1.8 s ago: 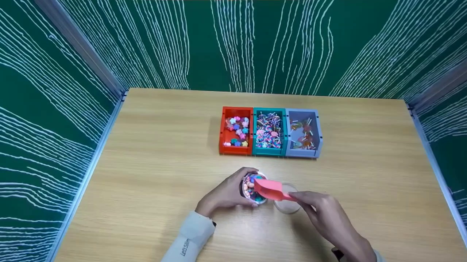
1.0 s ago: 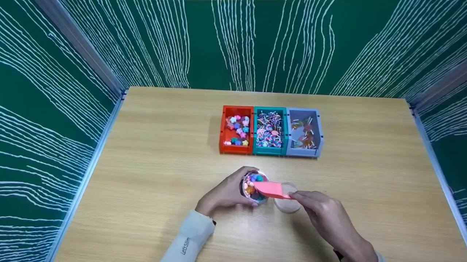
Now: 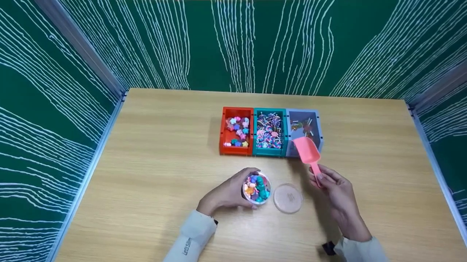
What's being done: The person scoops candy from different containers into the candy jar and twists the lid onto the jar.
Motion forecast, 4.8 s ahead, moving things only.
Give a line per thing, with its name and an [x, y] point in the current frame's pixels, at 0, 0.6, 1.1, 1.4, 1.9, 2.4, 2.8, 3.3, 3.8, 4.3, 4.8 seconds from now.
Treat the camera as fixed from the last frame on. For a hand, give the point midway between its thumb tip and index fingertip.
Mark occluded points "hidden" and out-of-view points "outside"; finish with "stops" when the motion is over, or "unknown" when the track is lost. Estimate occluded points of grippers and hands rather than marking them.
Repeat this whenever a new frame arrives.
pink plastic scoop: [309, 154] [306, 143] [302, 141] stops
clear round jar lid: [287, 199] [287, 199] [287, 199] [287, 199] [286, 199] [285, 198] [286, 196] [274, 190] [261, 191] stops
right hand: [326, 167] [319, 155] [317, 155] [321, 171] [297, 197] [292, 196] [295, 191] [281, 187] [269, 190] stops

